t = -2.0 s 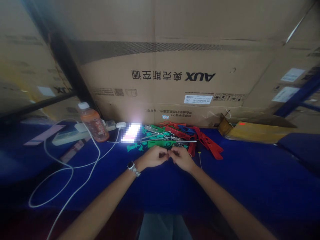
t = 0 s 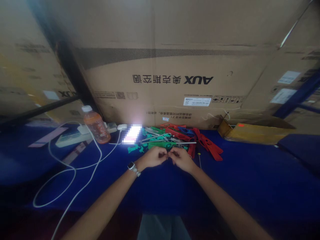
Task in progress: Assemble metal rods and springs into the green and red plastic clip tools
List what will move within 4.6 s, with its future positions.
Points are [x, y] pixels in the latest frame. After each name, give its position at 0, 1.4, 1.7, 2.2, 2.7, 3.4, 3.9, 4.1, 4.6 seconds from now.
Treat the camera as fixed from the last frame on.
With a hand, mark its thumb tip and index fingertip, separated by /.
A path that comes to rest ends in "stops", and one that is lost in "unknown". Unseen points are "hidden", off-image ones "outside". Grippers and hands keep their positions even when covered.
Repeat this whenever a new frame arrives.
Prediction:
left hand: [168, 157]/[165, 161] [168, 156]/[166, 160] [163, 149]/[163, 144] [160, 148]/[163, 142] [161, 148]/[163, 144] [159, 145]/[163, 138] [157, 144]/[162, 138] [157, 144]/[162, 137] [156, 142]/[161, 135]
right hand: [168, 154]/[170, 158] [169, 154]/[169, 157] [169, 153]/[169, 157] [169, 153]/[169, 157] [169, 154]/[169, 157] [169, 153]/[169, 157] [174, 147]/[174, 148] [178, 144]/[177, 137] [177, 137]/[173, 136]

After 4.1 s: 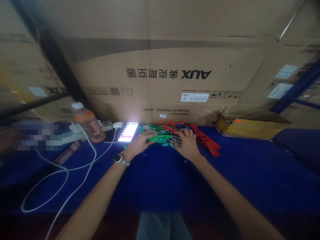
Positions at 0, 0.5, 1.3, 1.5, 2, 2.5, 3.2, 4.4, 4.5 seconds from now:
green plastic clip tool: [161, 139] [159, 136] [163, 142] [162, 143] [162, 143] [162, 145] [161, 152] stops
small teal plastic trigger: hidden hidden hidden [168, 145] [170, 169] stops
left hand: [154, 142]/[159, 135] [153, 140]/[158, 132] [160, 148]/[167, 139] [161, 149]/[169, 140] [161, 149]/[162, 148] [160, 149]/[163, 142] [158, 143]/[161, 139] [152, 132]/[155, 140] [152, 131]/[155, 139]
right hand: [176, 141]/[174, 134] [174, 134]/[170, 133] [166, 145]/[165, 143] [171, 149]/[166, 140] [169, 152]/[165, 135] [172, 150]/[167, 141] [170, 142]/[167, 139] [170, 145]/[171, 148] [170, 144]/[171, 147]

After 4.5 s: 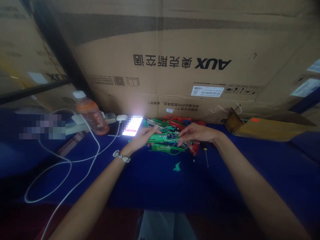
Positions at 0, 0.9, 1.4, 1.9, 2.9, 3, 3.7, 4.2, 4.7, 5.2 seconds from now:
left hand: [159, 126]/[161, 134] [162, 135]/[162, 135] [161, 131]/[158, 138] [167, 134]/[168, 131] [159, 149]/[160, 146] [159, 149]/[160, 146] [159, 150]/[160, 148] [157, 149]/[160, 145] [157, 148]/[157, 147] [158, 149]/[162, 147]
right hand: [179, 141]/[179, 144] [176, 138]/[174, 133] [175, 142]/[174, 144] [177, 140]/[179, 144] [177, 146]/[178, 149] [176, 145]/[177, 148] [179, 145]/[178, 146] [177, 145]/[176, 145] stops

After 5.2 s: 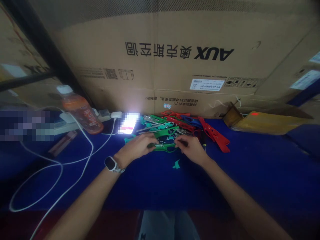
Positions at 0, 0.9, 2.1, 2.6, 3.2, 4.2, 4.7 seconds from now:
left hand: [156, 147]/[160, 145] [155, 148]/[159, 147] [157, 146]/[161, 145] [158, 145]/[161, 144] [160, 146]/[164, 144] [161, 149]/[163, 146] [161, 152]/[164, 148]

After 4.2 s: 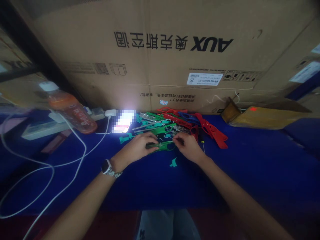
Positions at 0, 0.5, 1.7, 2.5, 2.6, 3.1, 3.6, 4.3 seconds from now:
right hand: [174, 140]/[172, 143] [174, 140]/[173, 143] [175, 139]/[173, 141] [176, 139]/[174, 141] [175, 139]/[173, 140] [177, 137]/[173, 136] [163, 135]/[163, 133] [167, 140]/[164, 140]

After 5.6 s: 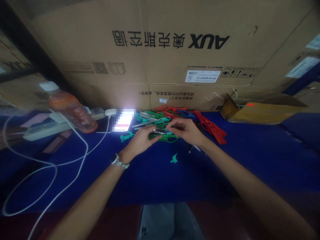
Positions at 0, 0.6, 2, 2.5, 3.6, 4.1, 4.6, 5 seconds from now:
small teal plastic trigger: [174, 159] [174, 159] [174, 159] [174, 159] [168, 150] [164, 150] [165, 141] [166, 141]
small metal springs: [158, 133] [153, 128] [153, 130] [153, 129] [152, 134] stops
left hand: [161, 137]/[161, 133] [153, 130]/[152, 128] [154, 128]/[154, 129] [153, 125]/[153, 124] [161, 138]/[156, 131] [161, 138]/[156, 131] [162, 140]/[158, 132] [163, 141]/[159, 132]
right hand: [168, 129]/[167, 129] [168, 128]/[158, 125] [172, 134]/[170, 133] [177, 132]/[173, 130] [169, 148]/[171, 147] [171, 149]/[170, 150] [172, 137]/[171, 142] [173, 137]/[170, 139]

